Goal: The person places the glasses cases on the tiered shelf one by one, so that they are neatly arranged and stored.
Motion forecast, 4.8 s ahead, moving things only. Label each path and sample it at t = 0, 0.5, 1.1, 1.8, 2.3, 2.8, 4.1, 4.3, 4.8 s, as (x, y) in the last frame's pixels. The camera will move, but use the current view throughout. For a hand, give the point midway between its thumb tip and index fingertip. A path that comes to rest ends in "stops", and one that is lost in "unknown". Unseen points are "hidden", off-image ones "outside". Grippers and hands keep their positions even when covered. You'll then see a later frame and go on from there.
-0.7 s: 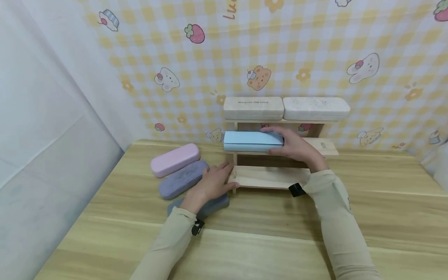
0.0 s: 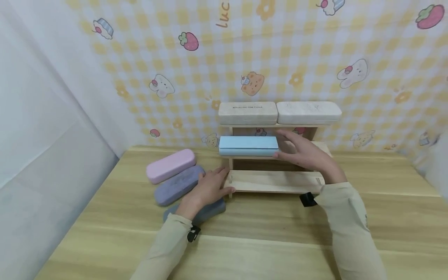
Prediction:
left hand: (229, 178) (230, 178) (230, 178) (230, 177) (230, 178) (230, 177) (226, 176) (214, 175) (152, 165)
right hand: (272, 141) (301, 145) (347, 154) (327, 184) (317, 181) stops

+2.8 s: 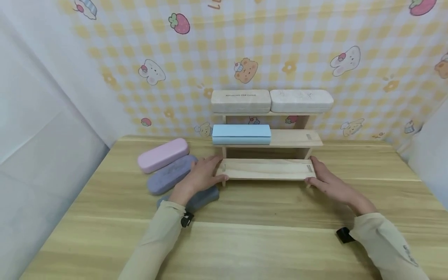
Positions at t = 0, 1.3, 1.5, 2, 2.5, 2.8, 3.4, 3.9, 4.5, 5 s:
pink glasses case: (163, 155) (163, 155) (163, 155) (163, 155) (163, 155) (163, 155) (164, 154) (166, 154) (164, 153) (142, 141)
left hand: (223, 166) (219, 166) (207, 164) (144, 155) (135, 162) (139, 163) (145, 160) (150, 161) (147, 161) (125, 150)

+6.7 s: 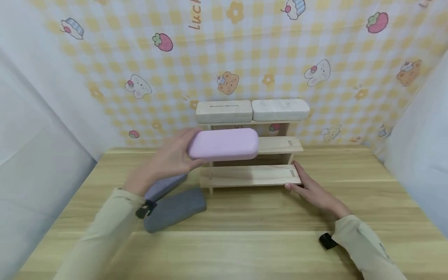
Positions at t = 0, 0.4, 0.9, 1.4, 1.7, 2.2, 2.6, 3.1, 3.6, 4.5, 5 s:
pink glasses case: (223, 145) (265, 143) (285, 135) (289, 139) (288, 139) (285, 137) stops
left hand: (202, 147) (243, 143) (264, 135) (271, 138) (271, 137) (271, 138) (270, 138) (269, 138) stops

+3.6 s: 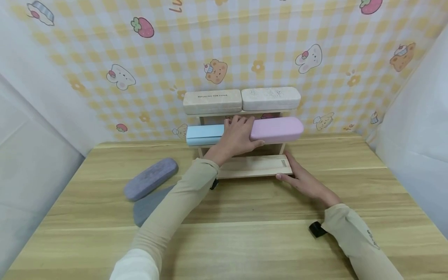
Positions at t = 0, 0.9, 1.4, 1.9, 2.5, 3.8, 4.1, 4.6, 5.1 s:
left hand: (258, 131) (257, 129) (257, 129) (245, 129) (194, 157) (133, 187) stops

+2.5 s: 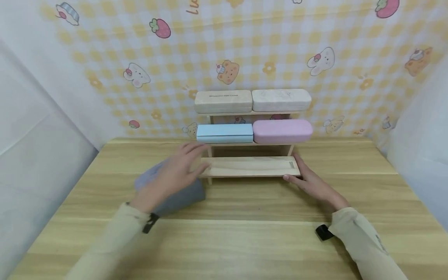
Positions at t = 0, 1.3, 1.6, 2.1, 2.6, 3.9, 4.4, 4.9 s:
purple glasses case: (155, 173) (161, 173) (162, 173) (163, 172) (163, 173) (163, 166) (179, 161) (194, 165)
left hand: (205, 154) (144, 181) (146, 180) (145, 181) (145, 181) (145, 173) (159, 166) (175, 167)

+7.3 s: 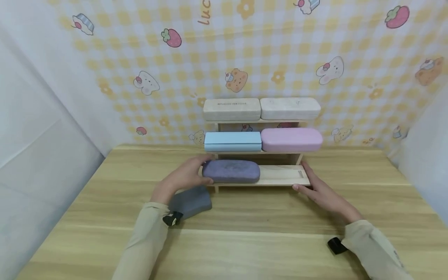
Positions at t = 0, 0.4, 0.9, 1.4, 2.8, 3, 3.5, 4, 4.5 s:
left hand: (212, 169) (208, 170) (187, 179) (151, 212) (163, 209) (161, 211) (163, 206) (163, 205) (161, 200)

